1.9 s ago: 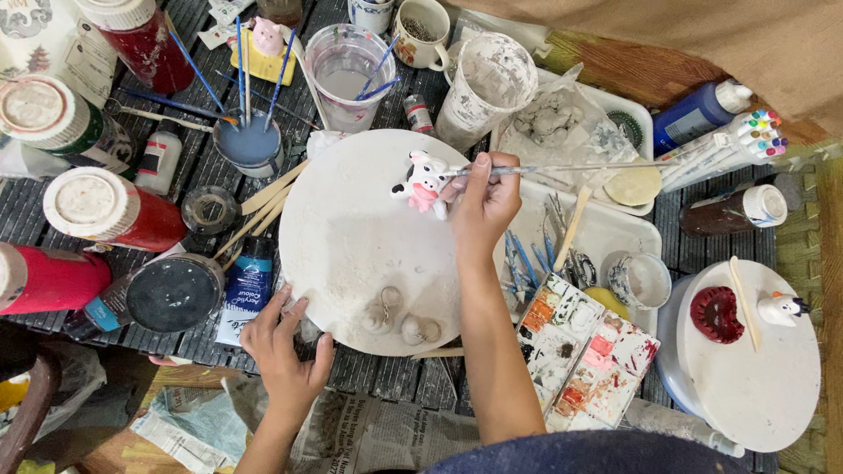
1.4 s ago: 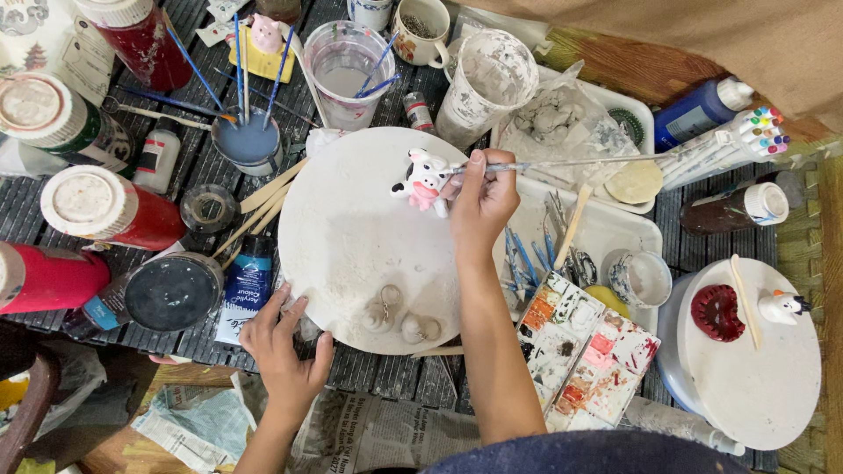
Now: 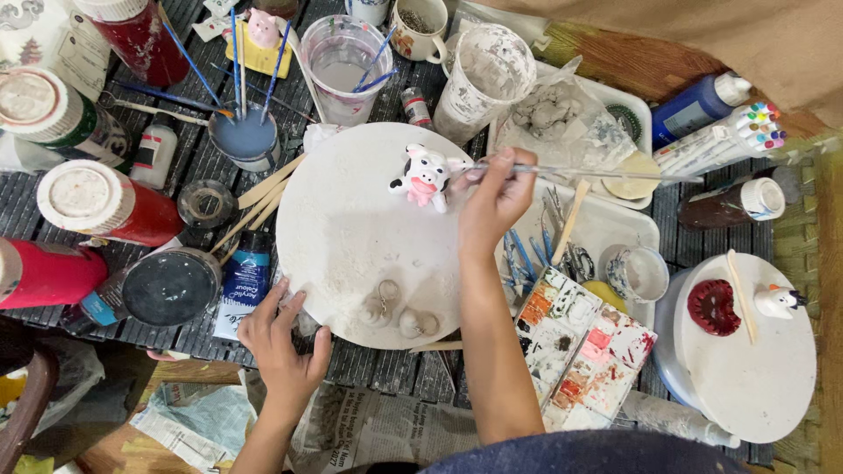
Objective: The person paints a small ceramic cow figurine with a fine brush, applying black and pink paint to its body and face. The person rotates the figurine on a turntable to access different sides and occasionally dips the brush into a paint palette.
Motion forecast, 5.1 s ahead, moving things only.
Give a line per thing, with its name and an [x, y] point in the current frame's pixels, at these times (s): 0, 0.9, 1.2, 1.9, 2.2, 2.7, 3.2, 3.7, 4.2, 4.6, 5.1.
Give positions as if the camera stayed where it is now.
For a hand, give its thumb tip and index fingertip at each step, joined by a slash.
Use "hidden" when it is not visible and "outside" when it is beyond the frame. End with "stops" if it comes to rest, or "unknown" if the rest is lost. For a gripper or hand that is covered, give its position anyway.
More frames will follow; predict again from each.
fine paintbrush: [566, 172] [544, 342] [542, 353] [541, 342] [534, 340] [507, 333] [511, 337] stops
black and white cow figurine with pink snout: [424, 176] [380, 174] [400, 183] [406, 187] [406, 187] [406, 187] [406, 187] [406, 187] [408, 177] [380, 185] [374, 187]
left hand: [325, 325]/[299, 296] [315, 320]/[289, 294] [315, 328]/[278, 294] [314, 321]/[280, 289] [315, 322]/[281, 292] [318, 318]/[282, 288] [323, 321]/[287, 288] [322, 321]/[289, 288] [324, 314]/[299, 287] [327, 330]/[314, 309] [349, 335]/[327, 313]
right hand: [505, 152]/[494, 158] [526, 335]/[513, 343] [525, 345]/[509, 346] [503, 330]/[491, 329] [503, 328]/[497, 331] [486, 322]/[476, 315] [497, 330]/[489, 321] [505, 331]/[501, 321] stops

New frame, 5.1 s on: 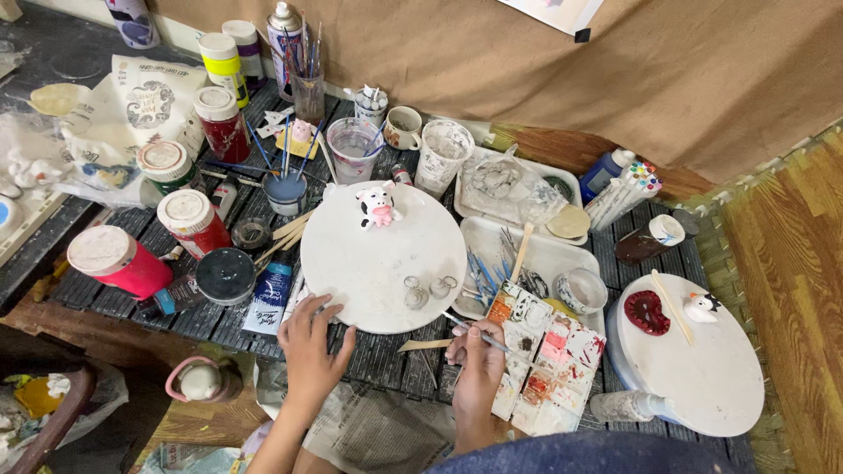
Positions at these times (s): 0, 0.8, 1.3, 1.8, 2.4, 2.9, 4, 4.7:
fine paintbrush: [487, 338] [482, 340] [434, 269] [431, 270] [441, 272] [469, 312] [481, 339] [485, 320]
black and white cow figurine with pink snout: [377, 207] [357, 216] [344, 233] [344, 242] [345, 244] [372, 273] [372, 205] [411, 218]
left hand: [352, 330]/[337, 308] [371, 347]/[372, 330] [368, 337]/[365, 316] [350, 325]/[346, 310] [355, 331]/[354, 315] [356, 333]/[356, 323] [365, 346]/[366, 330] [338, 344]/[340, 337]
right hand: [476, 330]/[472, 326] [467, 330]/[463, 328] [408, 255]/[403, 255] [417, 259]/[407, 262] [419, 258]/[410, 259] [463, 294]/[456, 288] [455, 309]/[456, 302] [472, 303]/[471, 300]

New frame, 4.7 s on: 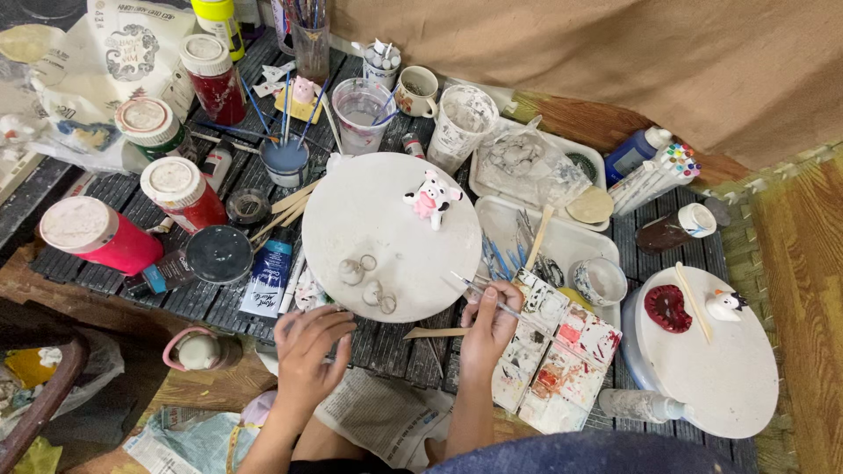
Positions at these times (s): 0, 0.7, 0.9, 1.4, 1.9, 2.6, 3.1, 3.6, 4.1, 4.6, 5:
fine paintbrush: [506, 308] [516, 315] [523, 317] [524, 318] [516, 314] [516, 315] [516, 317] [451, 316] [403, 325] [349, 280] [358, 284]
black and white cow figurine with pink snout: [432, 199] [444, 209] [446, 212] [443, 204] [417, 184] [400, 181] [392, 183] stops
gray newspaper sheet: [385, 416] [385, 416] [385, 416] [385, 416] [385, 416] [385, 416] [385, 416] [385, 416] [385, 416] [363, 400] [376, 407]
left hand: [348, 332]/[351, 326] [353, 332]/[354, 321] [387, 355]/[394, 344] [417, 371]/[428, 351] [343, 312]/[335, 284] [351, 324]/[346, 295] [352, 323]/[350, 298] [421, 358]/[415, 355] [397, 355]/[401, 356] [353, 311]/[351, 308] [359, 318]/[357, 313]
right hand: [492, 290]/[491, 286] [511, 300]/[505, 297] [520, 305]/[517, 302] [512, 304]/[512, 302] [518, 308]/[511, 301] [517, 309]/[513, 308] [511, 307]/[508, 307] [447, 306]/[447, 298] [398, 309]/[403, 290] [365, 419]/[356, 397] [395, 417]/[384, 410]

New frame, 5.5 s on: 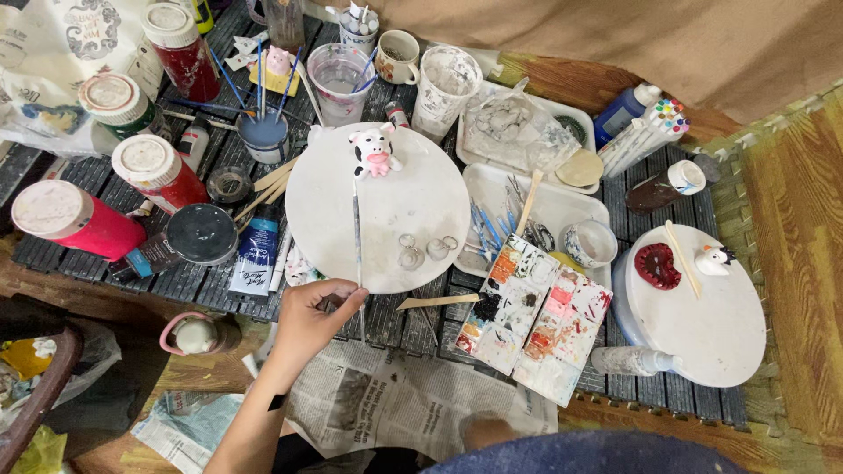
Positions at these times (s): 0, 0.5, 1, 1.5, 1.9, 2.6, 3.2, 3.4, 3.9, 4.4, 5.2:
fine paintbrush: [358, 257] [371, 249] [449, 222] [434, 112] [432, 106] [436, 98] [443, 94] [440, 94] [443, 96] [451, 97] [436, 97]
left hand: [362, 293]/[359, 287] [372, 289]/[369, 285] [386, 271]/[380, 260] [392, 280]/[389, 257] stops
right hand: [457, 436]/[454, 430] [403, 360]/[401, 348] [445, 215]/[446, 215] [446, 93]/[438, 102] [435, 88]/[430, 98] [433, 86]/[430, 94] [440, 80]/[438, 91] [434, 82]/[432, 92] [440, 84]/[436, 93] [454, 82]/[447, 92] [432, 88]/[425, 91]

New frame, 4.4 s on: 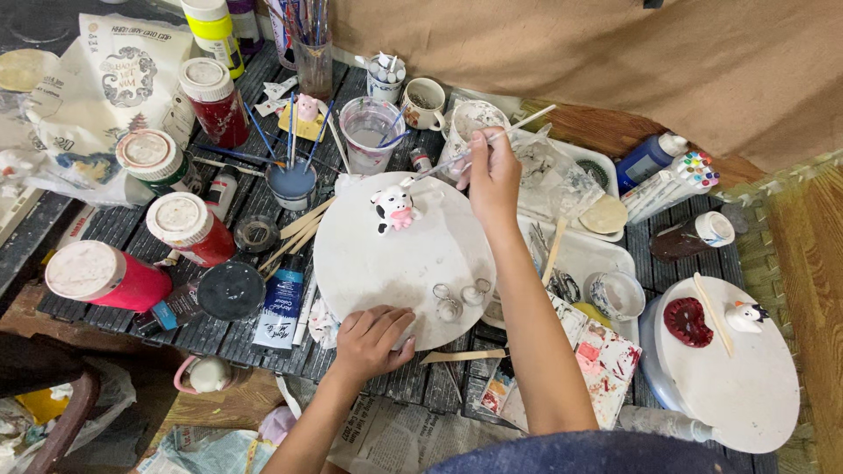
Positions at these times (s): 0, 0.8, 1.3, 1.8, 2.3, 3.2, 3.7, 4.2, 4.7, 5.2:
fine paintbrush: [474, 149] [459, 149] [473, 144] [475, 146] [494, 158] [546, 330] [555, 349] [552, 348] [543, 347] [543, 352]
black and white cow figurine with pink snout: [394, 208] [394, 208] [394, 208] [394, 208] [394, 208] [435, 213] [436, 216] [443, 222] [430, 212] [416, 209]
left hand: [408, 330]/[408, 311] [408, 331]/[409, 313] [408, 330]/[409, 313] [408, 330]/[409, 312] [409, 331]/[408, 312] [334, 305]/[327, 300] [310, 317]/[307, 300] [315, 315]/[316, 275] [312, 316]/[311, 286] [314, 312]/[310, 280]
right hand: [477, 135]/[470, 143] [455, 141]/[448, 143] [472, 136]/[463, 138] [475, 138]/[467, 141] [502, 146]/[490, 151] [563, 322]/[554, 316] [570, 349]/[567, 350] [564, 349]/[562, 351] [551, 346]/[548, 346] [543, 344]/[542, 343]

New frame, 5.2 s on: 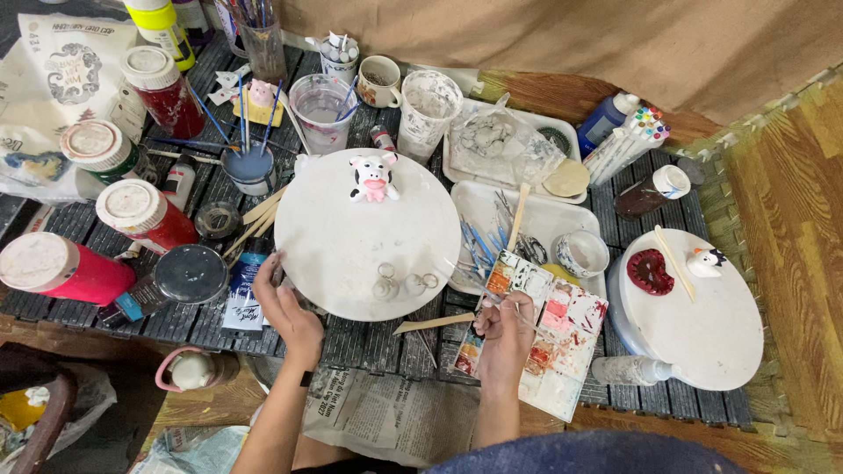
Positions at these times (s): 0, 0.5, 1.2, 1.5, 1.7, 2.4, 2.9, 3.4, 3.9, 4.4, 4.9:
fine paintbrush: [508, 308] [493, 299] [480, 300] [477, 302] [473, 304] [392, 289] [393, 286] [397, 289] [445, 303] [431, 327] [420, 327]
black and white cow figurine with pink snout: [373, 178] [339, 187] [328, 227] [342, 249] [342, 251] [323, 222] [324, 224] [324, 228] [330, 244] [350, 258] [354, 257]
left hand: [279, 284]/[273, 255] [274, 289]/[267, 257] [265, 295]/[251, 253] [272, 285]/[258, 257] [270, 281]/[259, 255] [264, 277]/[260, 254] [263, 280]/[259, 257] [262, 280]/[259, 257] [261, 284]/[248, 262] [262, 284]/[256, 262] [263, 283]/[256, 261]
right hand: [507, 301]/[507, 300] [508, 303]/[504, 299] [497, 307]/[491, 303] [492, 309]/[488, 305] [488, 311]/[483, 305] [366, 284]/[370, 275] [365, 279]/[373, 271] [366, 282]/[371, 273] [428, 296]/[426, 298] [413, 321]/[416, 318] [401, 316]/[408, 312]

